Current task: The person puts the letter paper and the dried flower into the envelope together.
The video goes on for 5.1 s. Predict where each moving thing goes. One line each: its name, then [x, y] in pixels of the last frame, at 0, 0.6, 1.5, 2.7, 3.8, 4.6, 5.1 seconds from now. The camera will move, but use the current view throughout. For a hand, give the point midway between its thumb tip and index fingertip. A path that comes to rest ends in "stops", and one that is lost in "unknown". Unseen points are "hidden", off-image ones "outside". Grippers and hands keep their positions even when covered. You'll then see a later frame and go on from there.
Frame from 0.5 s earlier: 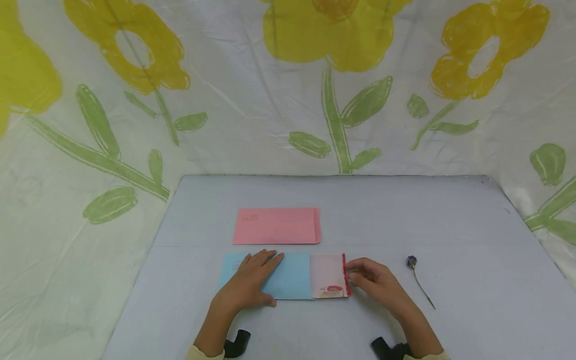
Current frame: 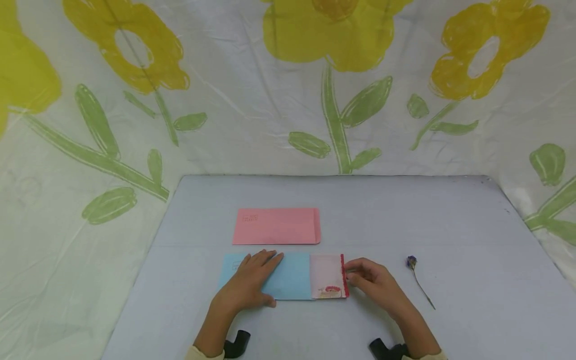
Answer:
pink letter paper with red border: [329, 276] [329, 276] [327, 276] [321, 277] [315, 277] [311, 277] hidden
right hand: [342, 272] [342, 270] [341, 270] [330, 273] [318, 273] [310, 274] [316, 269]

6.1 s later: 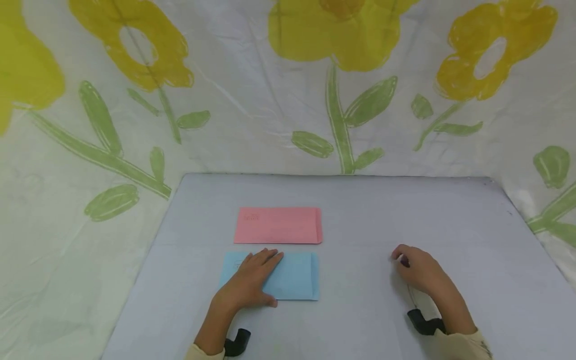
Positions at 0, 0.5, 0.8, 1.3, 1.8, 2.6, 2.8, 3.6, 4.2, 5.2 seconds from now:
dried purple flower with thin stem: [408, 282] [374, 273] [353, 265] [343, 271] [339, 271] [333, 269] [330, 269] [323, 273] [318, 274] hidden
right hand: [393, 262] [380, 256] [367, 265] [356, 269] [353, 269] [346, 269] [343, 269] [331, 271] [320, 272] unknown

